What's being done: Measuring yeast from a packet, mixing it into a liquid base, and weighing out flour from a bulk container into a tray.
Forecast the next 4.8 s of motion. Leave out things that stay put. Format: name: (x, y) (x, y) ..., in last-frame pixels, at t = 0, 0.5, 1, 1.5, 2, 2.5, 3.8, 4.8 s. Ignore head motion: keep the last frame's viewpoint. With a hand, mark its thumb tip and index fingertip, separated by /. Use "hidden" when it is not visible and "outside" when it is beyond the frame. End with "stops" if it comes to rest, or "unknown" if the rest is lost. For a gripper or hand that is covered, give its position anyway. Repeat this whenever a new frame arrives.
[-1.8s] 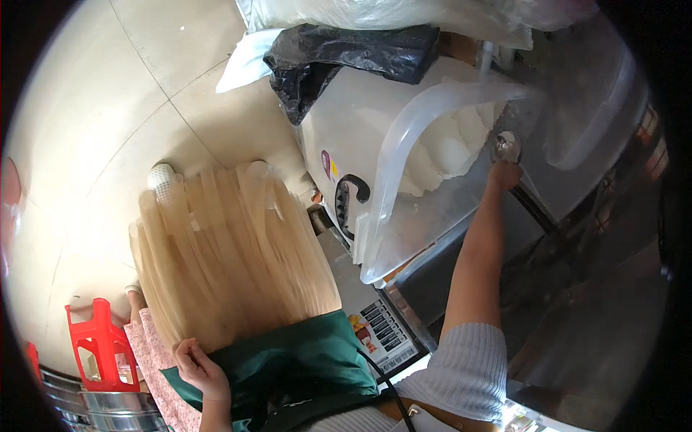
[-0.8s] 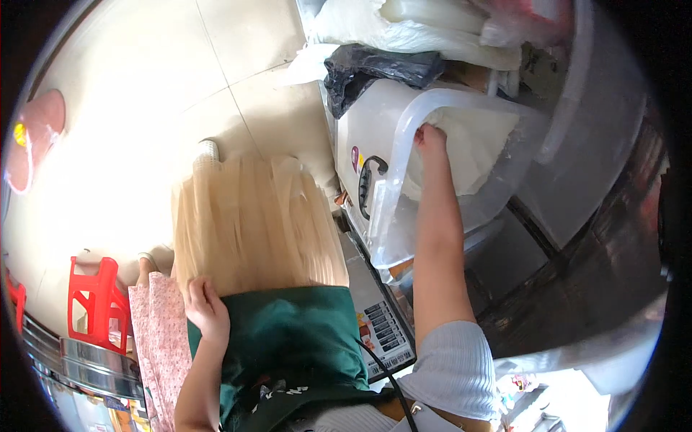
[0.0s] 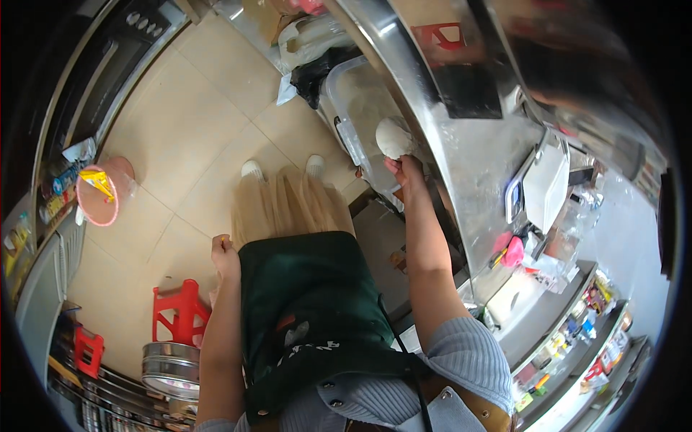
small metal scoop: (395, 139) (372, 158) (398, 181) (540, 207) (539, 177) (557, 185) (408, 128) (391, 93)
left hand: (226, 239)/(227, 237) (200, 247)/(200, 246) (184, 241)/(186, 240) (211, 222)/(212, 224) (213, 233)/(215, 231) (209, 238)/(211, 236) (252, 241)/(253, 240) (244, 220)/(245, 219)
right hand: (399, 155)/(394, 151) (381, 182)/(377, 173) (411, 212)/(402, 198) (535, 222)/(530, 214) (546, 193)/(552, 190) (558, 198)/(561, 197) (416, 136)/(419, 133) (388, 102)/(388, 101)

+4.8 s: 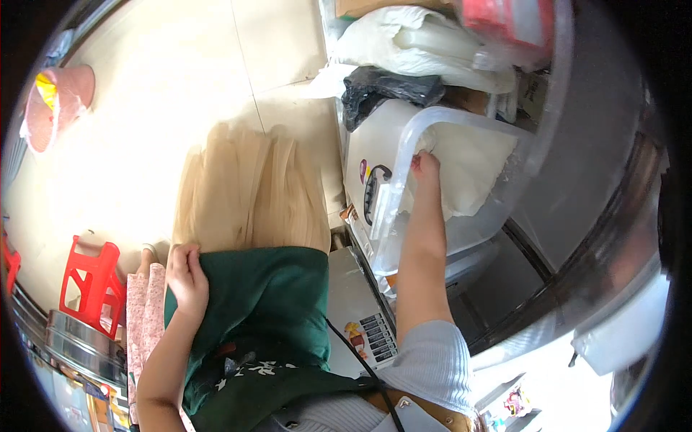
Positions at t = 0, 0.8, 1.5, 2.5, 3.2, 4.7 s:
small metal scoop: (425, 145) (396, 242) (532, 338) (532, 313) (537, 337) hidden
left hand: (191, 251)/(193, 251) (126, 273)/(128, 271) (107, 268)/(111, 267) (105, 277)/(109, 272) (106, 273)/(109, 271) (189, 269)/(191, 267)
right hand: (417, 153)/(416, 151) (396, 267)/(393, 258) (516, 357)/(518, 344) (531, 325)/(531, 322) (534, 345)/(534, 345) (432, 150)/(437, 153)

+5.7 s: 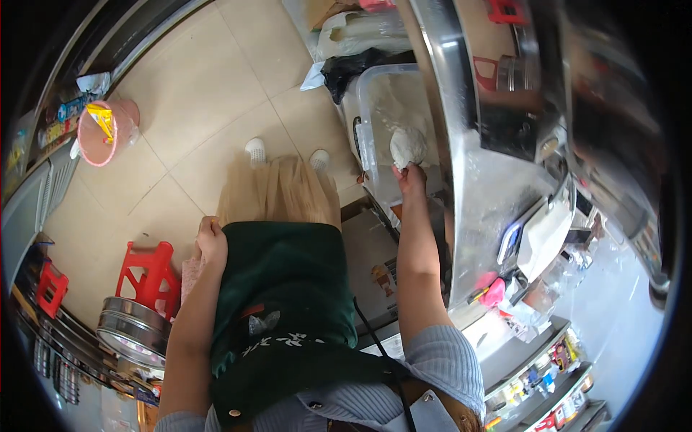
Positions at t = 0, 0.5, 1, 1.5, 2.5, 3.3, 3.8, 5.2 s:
small metal scoop: (408, 148) (390, 160) (427, 192) (546, 238) (541, 230) (562, 256) (555, 266) hidden
left hand: (213, 222)/(215, 220) (183, 230)/(186, 229) (162, 216)/(165, 217) (169, 202)/(172, 201) (165, 200)/(168, 198) (166, 202)/(168, 200) (167, 206)/(169, 205) (231, 214)/(233, 212)
right hand: (405, 162)/(406, 156) (392, 178)/(392, 176) (427, 218)/(425, 210) (539, 255)/(539, 252) (541, 248)/(543, 246) (556, 268)/(559, 271) (548, 281)/(546, 283) (422, 125)/(428, 125)

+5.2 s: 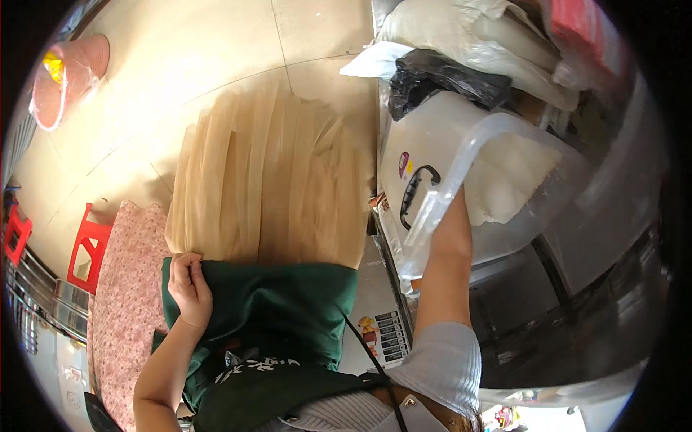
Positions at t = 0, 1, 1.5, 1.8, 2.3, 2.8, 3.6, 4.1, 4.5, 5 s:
small metal scoop: hidden (473, 190) (427, 246) (469, 352) (541, 361) (545, 340) (542, 355) (537, 357) (537, 356) (545, 364)
left hand: (192, 261)/(195, 260) (176, 244)/(176, 242) (112, 269)/(114, 265) (94, 264)/(96, 257) (97, 250)/(98, 243) (83, 236)/(85, 228) (86, 243)/(88, 235) (88, 228)/(89, 221) (87, 247)/(90, 239) (90, 245)/(93, 236)
right hand: (465, 160)/(470, 163) (460, 204)/(460, 194) (418, 274)/(418, 259) (451, 369)/(453, 358) (527, 374)/(531, 366) (536, 352)/(537, 345) (535, 368)/(535, 365) (528, 372)/(527, 367) (526, 369)/(526, 363) (538, 372)/(538, 372)

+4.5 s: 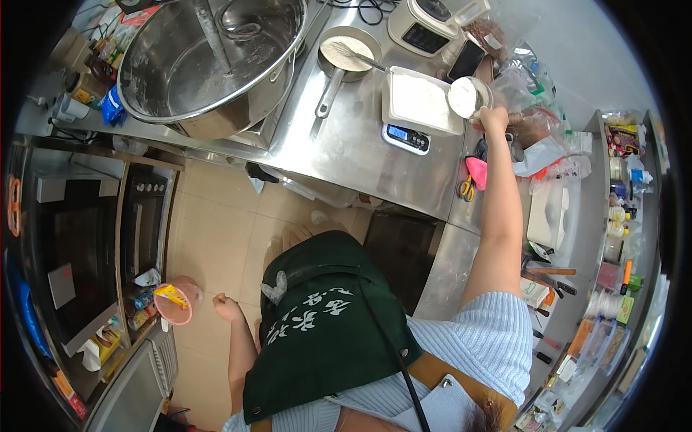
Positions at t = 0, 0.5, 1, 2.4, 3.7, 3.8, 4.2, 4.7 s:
small metal scoop: (470, 98) (458, 92) (474, 94) (329, 154) (297, 180) (286, 192) (373, 150) (470, 106)
left hand: (223, 298)/(224, 295) (224, 297)/(224, 294) (225, 300)/(225, 297) (265, 280)/(265, 280) (245, 305)/(245, 304) (237, 312)/(237, 310) (221, 290)/(222, 287) (217, 278)/(218, 276)
right hand: (485, 111)/(485, 109) (469, 100)/(473, 98) (487, 104)/(492, 103) (335, 153)/(337, 147) (311, 190)/(308, 187) (300, 203)/(297, 200) (386, 168)/(382, 159) (481, 120)/(480, 119)

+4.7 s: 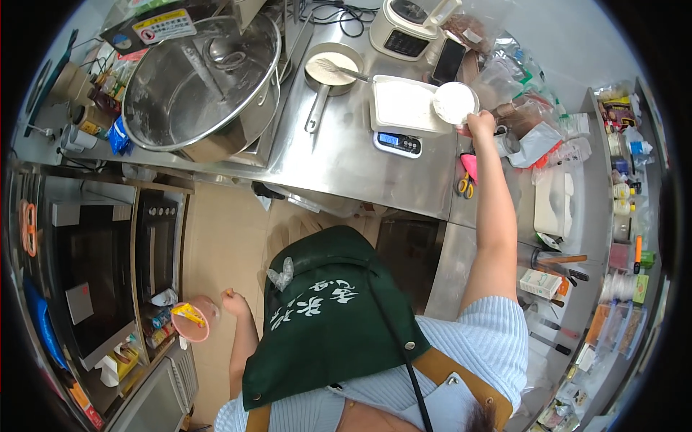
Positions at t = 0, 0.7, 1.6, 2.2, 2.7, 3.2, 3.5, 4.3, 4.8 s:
small metal scoop: (456, 104) (418, 99) (448, 100) (447, 100) (447, 100) (452, 101) (451, 101) (444, 101) (447, 98)
right hand: (469, 116)/(468, 115) (435, 106)/(437, 104) (464, 113)/(463, 113) (464, 112)/(468, 111) (464, 109)/(468, 108) (464, 113)/(465, 114) (467, 114)/(469, 113) (461, 113)/(463, 113) (461, 111)/(463, 113)

